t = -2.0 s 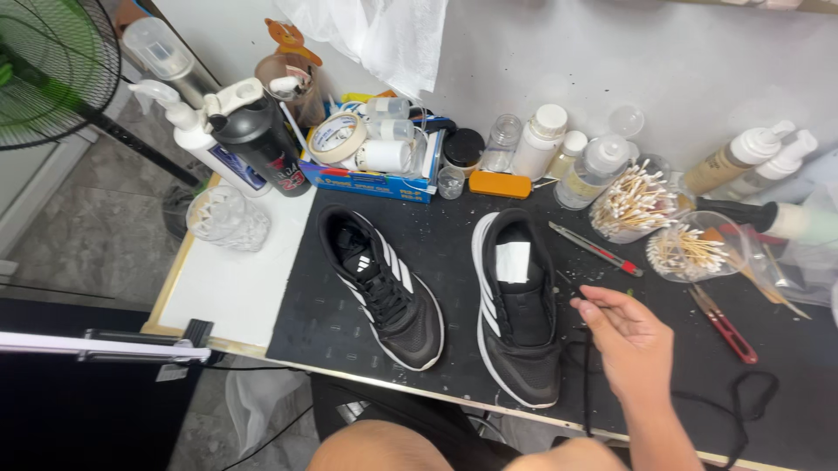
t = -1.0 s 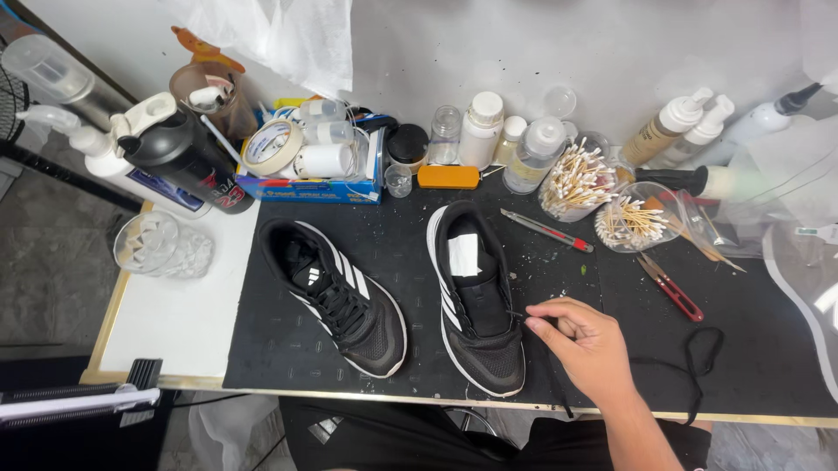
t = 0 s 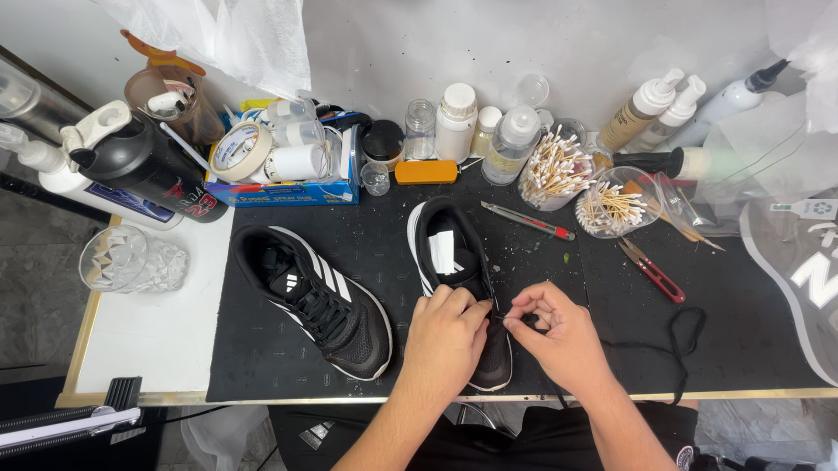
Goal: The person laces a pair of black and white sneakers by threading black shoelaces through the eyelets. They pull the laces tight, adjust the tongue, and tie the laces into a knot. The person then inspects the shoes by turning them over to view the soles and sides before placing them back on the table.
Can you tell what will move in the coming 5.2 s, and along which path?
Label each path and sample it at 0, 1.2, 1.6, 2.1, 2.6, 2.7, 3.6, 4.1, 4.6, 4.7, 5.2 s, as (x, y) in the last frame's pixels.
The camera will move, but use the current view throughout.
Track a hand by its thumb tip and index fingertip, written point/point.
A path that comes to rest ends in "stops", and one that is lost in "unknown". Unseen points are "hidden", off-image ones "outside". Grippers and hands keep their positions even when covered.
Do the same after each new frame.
black sneaker with white stripes and white tongue tag: (458, 288) (455, 286) (463, 290) (472, 298) (464, 294) (465, 295) (455, 288) stops
black shoelace: (635, 345) (635, 346) (640, 348) (644, 344) (528, 346) (529, 347) (583, 345) (598, 357) (598, 356) (599, 357) (607, 356)
left hand: (485, 324)/(489, 304) (480, 318)/(478, 307) (467, 310)/(474, 294) (466, 285)/(452, 262) (457, 299)/(436, 266) (457, 299)/(435, 264) (450, 350)/(467, 347) (449, 341)/(447, 332) (452, 337)/(449, 341) (451, 337)/(447, 337) (460, 332)/(451, 318)
right hand: (509, 322)/(515, 309) (495, 326)/(491, 306) (489, 322)/(496, 295) (522, 274)/(532, 261) (544, 196)/(553, 183) (546, 197)/(552, 190) (475, 382)/(476, 377) (471, 338)/(468, 322) (467, 339)/(464, 327) (470, 335)/(465, 325) (472, 329)/(466, 321)

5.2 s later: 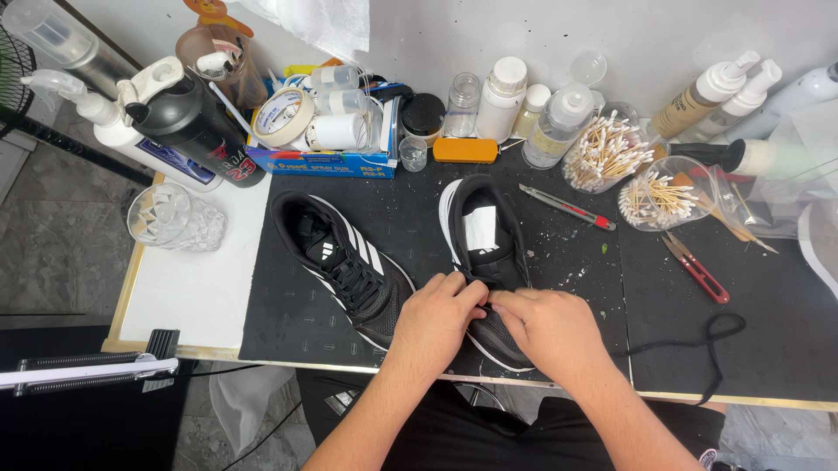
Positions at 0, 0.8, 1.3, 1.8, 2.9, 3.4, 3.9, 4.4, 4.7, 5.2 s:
black sneaker with white stripes and white tongue tag: (487, 267) (489, 271) (490, 273) (507, 276) (509, 291) (509, 291) (509, 291) (509, 291) (505, 284) (503, 284)
black shoelace: (642, 348) (648, 350) (651, 351) (555, 330) (561, 341) (497, 247) (498, 247) (502, 242) (527, 273) (520, 265)
left hand: (487, 313)/(479, 298) (479, 317)/(473, 305) (481, 320)/(477, 307) (499, 302)/(490, 282) (490, 265)/(484, 246) (487, 251)/(487, 241) (494, 245)/(493, 240) (497, 240)/(495, 236) (486, 211)/(485, 210) (501, 213)/(485, 212)
right hand: (500, 311)/(493, 302) (487, 309)/(488, 308) (491, 308)/(494, 305) (538, 269)/(534, 259) (510, 251)/(503, 235) (503, 259)/(506, 263) (502, 260)/(506, 259) (521, 244)/(508, 239) (500, 227)/(490, 234) (500, 195)/(496, 199)

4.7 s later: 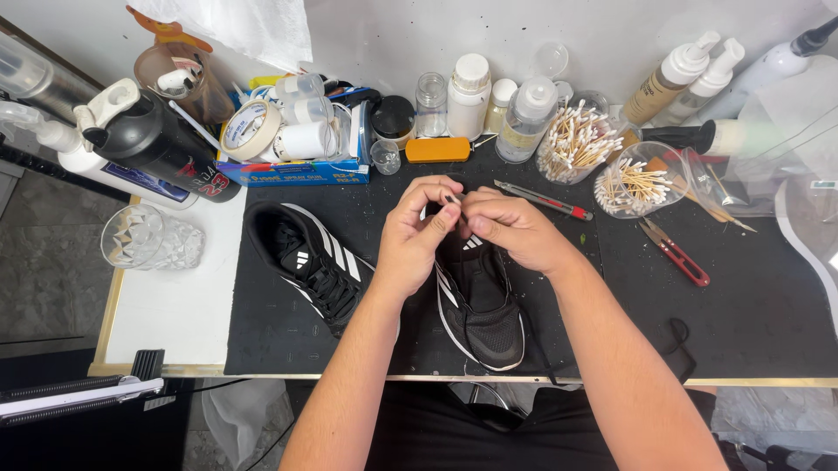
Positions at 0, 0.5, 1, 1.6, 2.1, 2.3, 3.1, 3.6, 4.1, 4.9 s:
black shoelace: (501, 268) (496, 260) (473, 256) (448, 183) (470, 203) (474, 197) (461, 206) (456, 194) (467, 183) (446, 177)
left hand: (456, 209)/(455, 208) (472, 210)/(458, 210) (475, 213)/(481, 220) (434, 139)/(444, 155) (481, 215)/(464, 210) (478, 200)/(469, 201) (483, 298)/(452, 318) (485, 291)/(483, 297) (495, 222)/(466, 222) (444, 144)/(438, 155)
right hand: (473, 224)/(464, 232) (472, 192)/(469, 196) (462, 192)/(458, 193) (447, 207)/(440, 211) (487, 159)/(474, 162) (485, 158)/(472, 159) (452, 197)/(448, 208) (445, 195)/(445, 196) (457, 156)/(451, 173) (457, 192)/(443, 213)

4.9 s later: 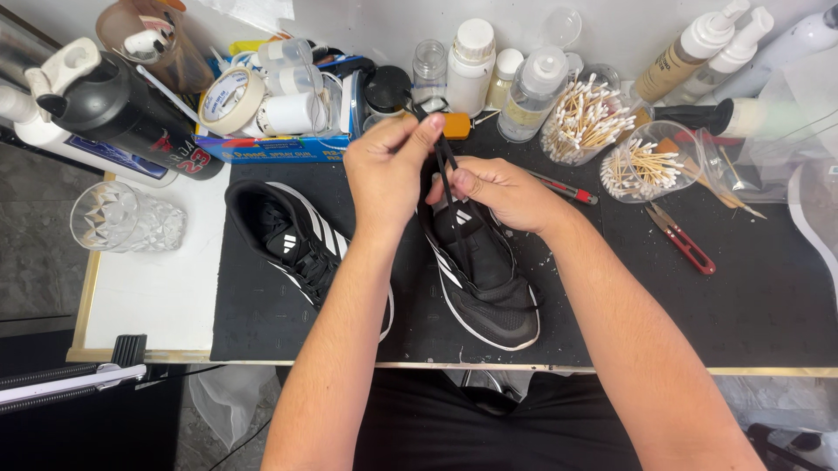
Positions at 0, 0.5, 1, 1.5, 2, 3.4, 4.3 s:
black sneaker with white stripes and white tongue tag: (479, 262) (487, 260) (487, 261) (474, 264) (469, 266) (459, 262) (461, 260)
black shoelace: (444, 160) (450, 166) (464, 156) (453, 177) (462, 168) (460, 185) (475, 218)
left hand: (442, 122)/(436, 134) (446, 169)/(432, 178) (477, 189)/(467, 184) (450, 166)/(448, 174) (453, 226)/(436, 214) (452, 294)/(446, 285) (449, 289)/(443, 285)
right hand: (455, 177)/(440, 199) (447, 181)/(457, 195) (460, 149)/(448, 169) (466, 159)/(454, 177) (453, 189)/(449, 202) (448, 216)/(458, 210) (469, 180)/(473, 178)

